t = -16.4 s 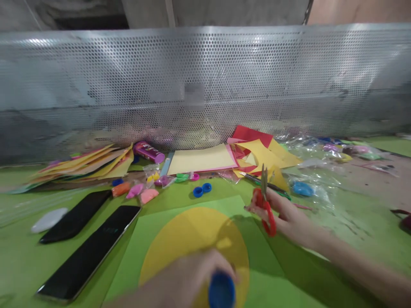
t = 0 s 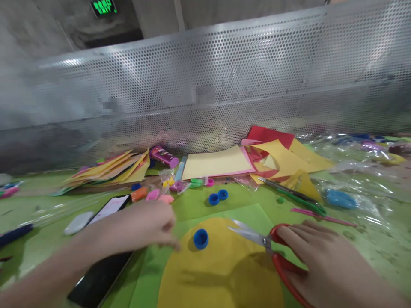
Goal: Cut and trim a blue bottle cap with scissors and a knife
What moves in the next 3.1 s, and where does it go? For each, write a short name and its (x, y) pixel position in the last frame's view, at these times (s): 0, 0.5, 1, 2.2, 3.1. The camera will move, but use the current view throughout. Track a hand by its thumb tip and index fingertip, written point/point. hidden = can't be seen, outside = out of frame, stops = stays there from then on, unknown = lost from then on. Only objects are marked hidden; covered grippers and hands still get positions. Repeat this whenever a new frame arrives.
red-handled scissors: (269, 244) (286, 210) (341, 179) (274, 239) (271, 245)
blue bottle cap: (223, 195) (236, 190) (318, 274) (217, 233) (223, 227)
right hand: (285, 244)/(277, 244) (289, 215)/(289, 220) (316, 170)/(323, 193) (284, 243)/(276, 241) (282, 249)/(285, 261)

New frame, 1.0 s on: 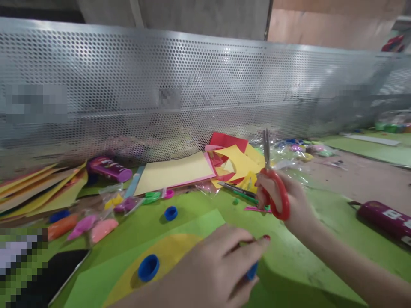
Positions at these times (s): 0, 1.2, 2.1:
red-handled scissors: (269, 177) (224, 242) (222, 249)
blue bottle cap: (251, 269) (159, 256) (172, 244)
left hand: (253, 265)/(271, 243) (161, 260)/(167, 239) (181, 254)/(182, 231)
right hand: (252, 172)/(259, 190) (232, 244)/(225, 245) (230, 251)/(233, 263)

